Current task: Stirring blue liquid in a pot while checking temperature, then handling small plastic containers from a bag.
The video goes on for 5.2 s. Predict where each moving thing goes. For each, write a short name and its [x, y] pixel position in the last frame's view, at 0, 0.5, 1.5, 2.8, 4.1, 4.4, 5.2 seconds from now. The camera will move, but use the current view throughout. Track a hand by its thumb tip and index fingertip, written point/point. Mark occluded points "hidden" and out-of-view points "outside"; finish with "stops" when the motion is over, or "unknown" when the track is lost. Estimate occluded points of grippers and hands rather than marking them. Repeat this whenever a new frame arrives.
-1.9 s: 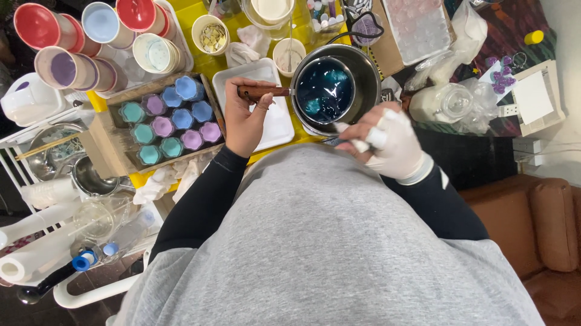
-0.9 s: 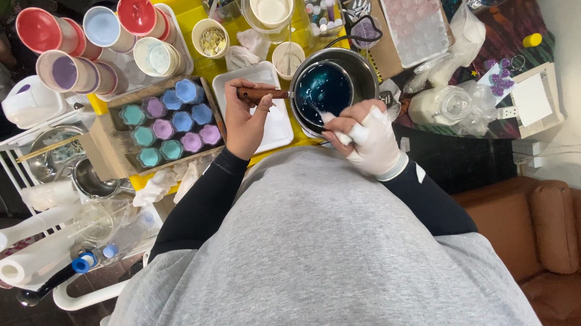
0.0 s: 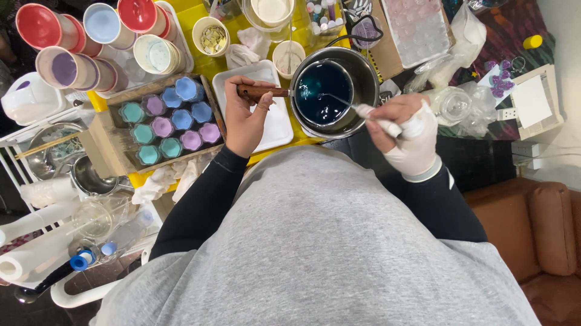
small steel saucepan with wooden handle: [322, 92] [326, 95] [333, 98] [326, 90] [328, 84] [325, 75] [325, 75]
probe thermometer with white wrapped handle: [377, 120] [375, 97] [381, 102] [384, 103] [378, 101] [373, 99] [372, 100]
left hand: [270, 95]/[253, 82] [273, 95]/[257, 82] [279, 95]/[262, 81] [273, 45]/[264, 31] [283, 38]/[266, 3] [271, 55]/[246, 19] [250, 97]/[236, 78]
right hand: [367, 120]/[376, 116] [374, 107]/[384, 92] [380, 109]/[391, 91] [383, 108]/[393, 105] [377, 108]/[391, 103] [373, 104]/[386, 100] [370, 108]/[384, 94]

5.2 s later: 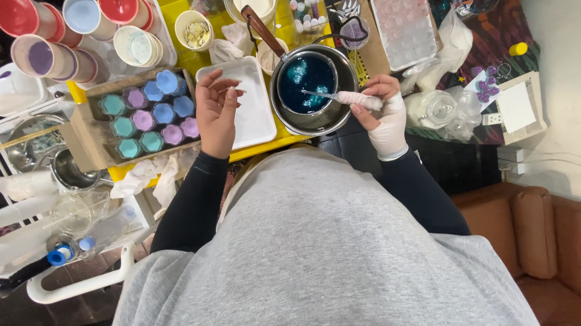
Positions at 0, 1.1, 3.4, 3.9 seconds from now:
probe thermometer with white wrapped handle: [355, 99] [393, 8] stops
translucent plastic bag of small containers: [467, 112] [467, 112] [497, 121] [467, 60]
left hand: [235, 92]/[222, 73] [356, 139]/[362, 138] [346, 109]/[358, 103] [344, 113]/[372, 54]
right hand: [354, 108]/[368, 94] [389, 125]/[395, 124] outside/[571, 117] [476, 194]/[424, 134]

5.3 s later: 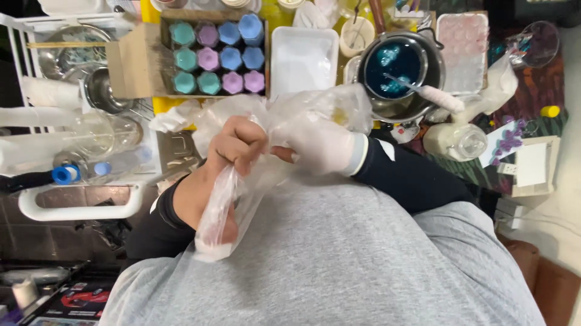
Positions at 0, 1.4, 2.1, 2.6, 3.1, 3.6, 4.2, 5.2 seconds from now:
translucent plastic bag of small containers: [268, 136] [282, 146] [265, 144] [242, 160] [243, 155] [255, 148] [252, 137] [257, 134]
small clear plastic cup: hidden hidden [354, 153] [333, 82] [323, 75] stops
small clear plastic cup: hidden hidden [368, 149] [337, 80] [332, 62] [320, 59] stops
left hand: [245, 238]/[246, 164] [258, 179]/[250, 135] [191, 149]/[210, 126] [105, 200]/[163, 157] [122, 191]/[177, 152] [146, 181]/[191, 140] [218, 182]/[225, 138] [248, 154]/[223, 134]
right hand: [285, 152]/[280, 148] [301, 150]/[293, 119] [341, 179]/[343, 155] [326, 91]/[335, 74] [333, 80]/[343, 66] [343, 83]/[354, 61] [272, 130]/[263, 121] [277, 156]/[267, 147]

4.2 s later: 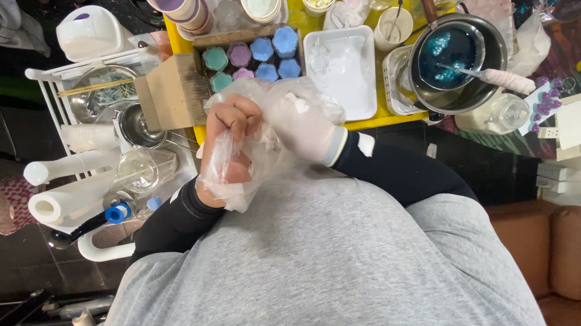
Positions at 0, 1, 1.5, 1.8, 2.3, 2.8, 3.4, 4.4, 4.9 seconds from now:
translucent plastic bag of small containers: [263, 131] [269, 127] [288, 124] [291, 127] [272, 127] [271, 129] [272, 127] [281, 134] [282, 132]
small clear plastic cup: hidden hidden hidden hidden hidden hidden [302, 122] [353, 54] [352, 43]
small clear plastic cup: hidden hidden hidden hidden hidden hidden [302, 128] [354, 66] [350, 76]
left hand: [239, 180]/[239, 135] [262, 149]/[237, 131] [256, 129]/[238, 123] [266, 131]/[246, 127] [260, 153]/[237, 137] [257, 151]/[236, 136] [256, 145]/[234, 129] [209, 151]/[217, 151] [225, 149]/[220, 149]
right hand: [280, 123]/[270, 114] [289, 148]/[279, 140] [385, 123]/[357, 122] [336, 139]/[317, 137] [280, 143]/[267, 120] [291, 131]/[272, 115] [294, 139]/[297, 127] [353, 70]/[358, 62] [343, 94]/[354, 85]

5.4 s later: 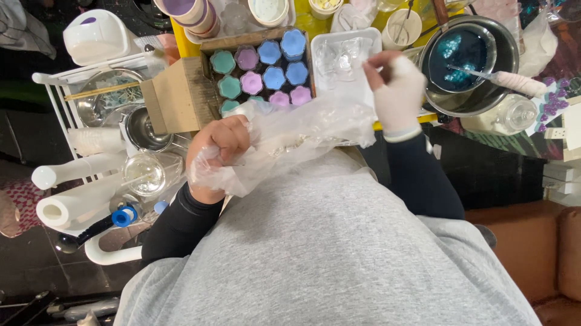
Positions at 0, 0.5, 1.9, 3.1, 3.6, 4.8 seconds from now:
translucent plastic bag of small containers: [286, 136] [266, 136] [270, 126] [293, 131] [289, 133] [271, 127]
left hand: [238, 165]/[224, 155] [261, 164]/[239, 151] [249, 148]/[243, 135] [214, 148]/[212, 150] [222, 149]/[217, 149] [262, 170]/[236, 146]
right hand: [365, 67]/[371, 61] [295, 130]/[295, 126] [286, 134]/[278, 115] [342, 88]/[352, 73] [345, 83]/[354, 68] [282, 135]/[278, 132]

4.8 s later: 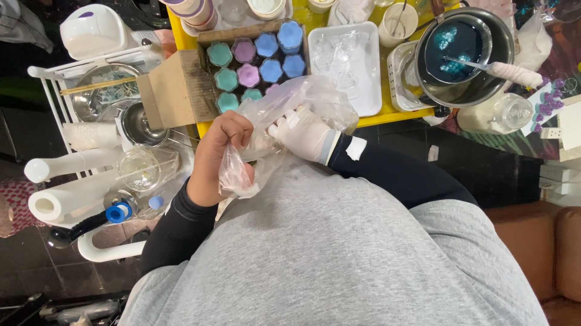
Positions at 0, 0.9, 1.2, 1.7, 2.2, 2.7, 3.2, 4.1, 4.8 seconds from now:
translucent plastic bag of small containers: [272, 127] [277, 124] [273, 130] [288, 125] [251, 159] [241, 154] [239, 152] [243, 151] [247, 147]
small clear plastic cup: hidden hidden [300, 131] [370, 95] [374, 101] [328, 116] [350, 106] [350, 103] [344, 108]
left hand: [264, 170]/[237, 146] [264, 165]/[241, 143] [241, 159]/[228, 136] [220, 150]/[222, 121] [103, 209]/[169, 181] [100, 205]/[157, 166] [105, 201]/[159, 160] [112, 195]/[163, 158] [116, 182]/[168, 151]
right hand: [283, 135]/[279, 132] [283, 124]/[283, 120] [297, 147]/[293, 134] [364, 107]/[374, 92] [374, 104]/[383, 91] [338, 121]/[327, 115] [350, 108]/[354, 101] [358, 101]/[355, 90] [357, 110]/[341, 101]

